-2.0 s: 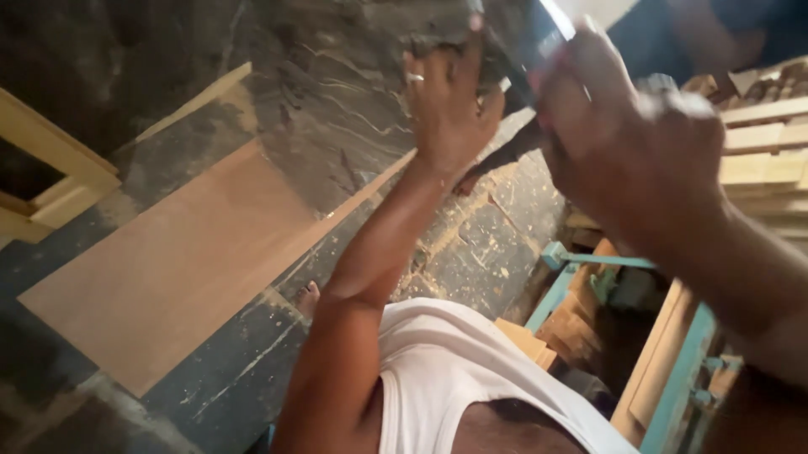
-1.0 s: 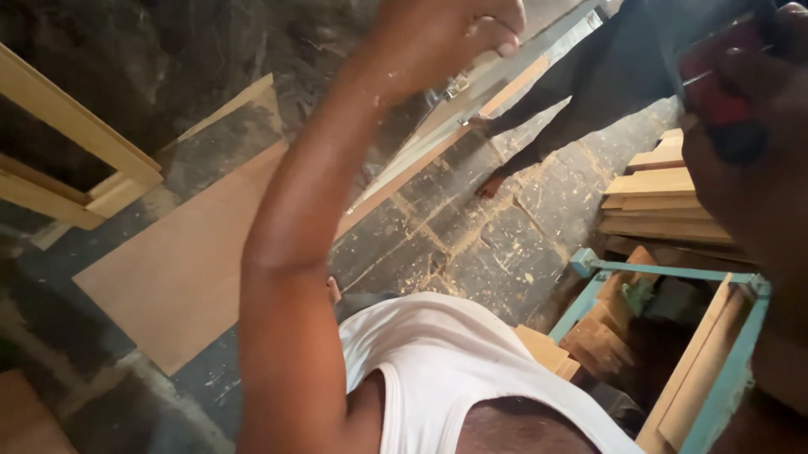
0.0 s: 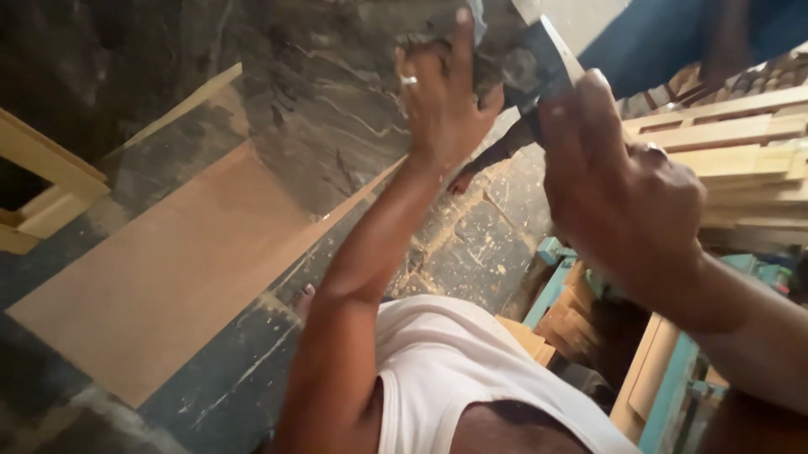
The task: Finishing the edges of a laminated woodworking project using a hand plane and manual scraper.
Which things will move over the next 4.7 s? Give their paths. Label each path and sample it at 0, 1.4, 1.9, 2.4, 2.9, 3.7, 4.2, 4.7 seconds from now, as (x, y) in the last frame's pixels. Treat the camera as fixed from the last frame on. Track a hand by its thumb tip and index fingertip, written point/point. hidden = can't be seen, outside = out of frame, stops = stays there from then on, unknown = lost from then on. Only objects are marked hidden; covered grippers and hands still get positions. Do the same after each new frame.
red and black hand plane: (537, 73) hidden (739, 132) (724, 135) (714, 118) outside outside outside
left hand: (497, 86)/(461, 20) (509, 84)/(462, 8) (538, 61)/(544, 40) (538, 41)/(542, 40) (544, 46)/(534, 45) (504, 87)/(447, 11) (520, 94)/(482, 31) (518, 91)/(477, 22)

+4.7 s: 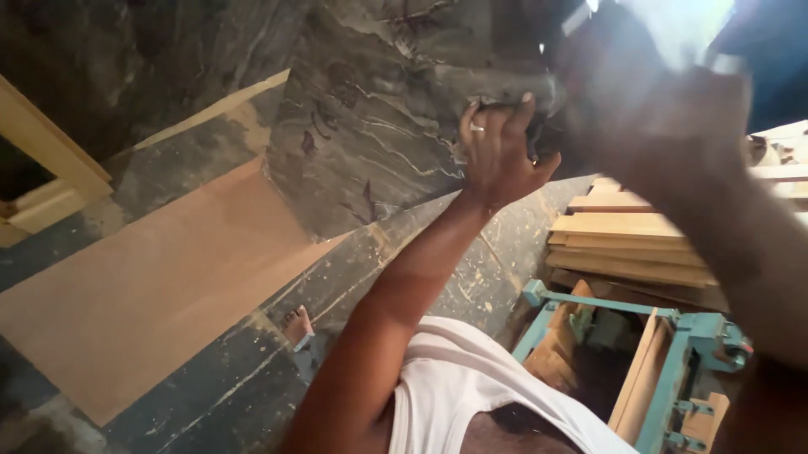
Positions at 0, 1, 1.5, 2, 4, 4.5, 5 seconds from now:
red and black hand plane: (583, 57) hidden hidden (735, 155) hidden hidden (672, 140)
left hand: (554, 158)/(529, 98) (527, 117)/(516, 97) (510, 17)/(501, 12) (548, 169)/(527, 88) (540, 38)/outside (543, 15)/(536, 16) unknown

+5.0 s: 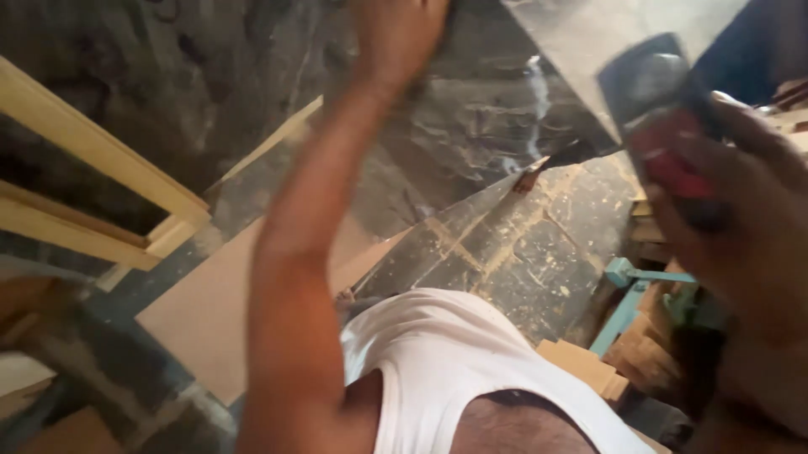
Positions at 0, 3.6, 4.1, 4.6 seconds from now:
red and black hand plane: (665, 132) hidden hidden (756, 154)

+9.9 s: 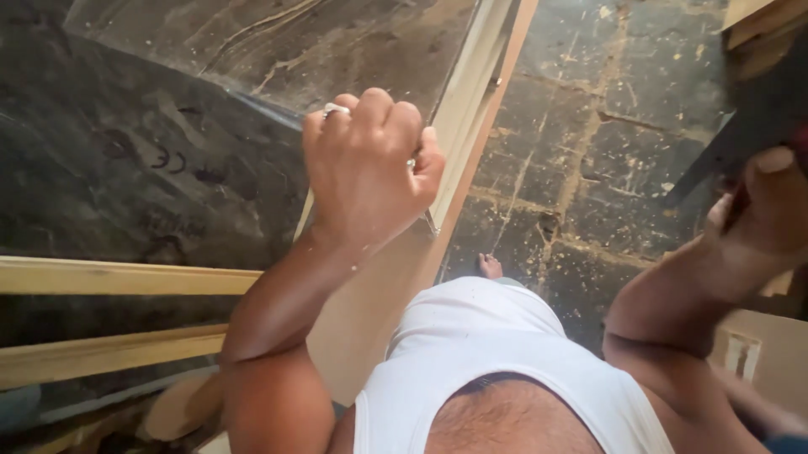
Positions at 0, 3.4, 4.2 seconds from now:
left hand: (428, 135)/(406, 142) outside outside

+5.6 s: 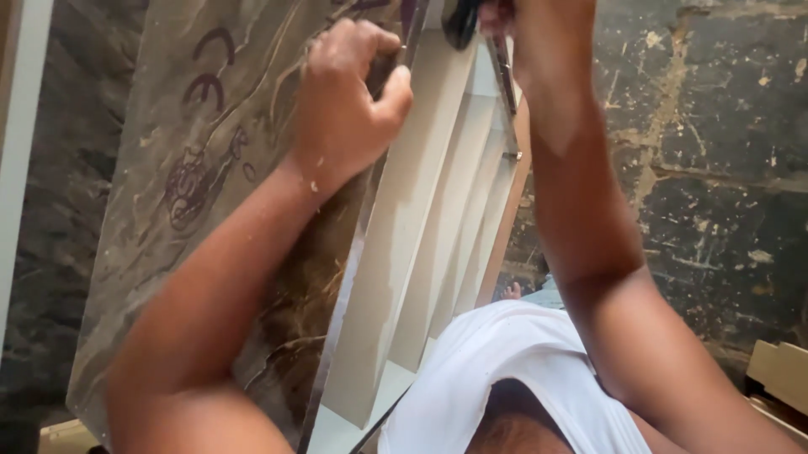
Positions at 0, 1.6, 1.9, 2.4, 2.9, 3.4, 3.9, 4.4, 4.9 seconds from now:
red and black hand plane: (465, 19) hidden outside (437, 17) outside outside outside outside outside
left hand: (400, 74)/(389, 51) (396, 0)/outside outside outside outside outside outside outside outside

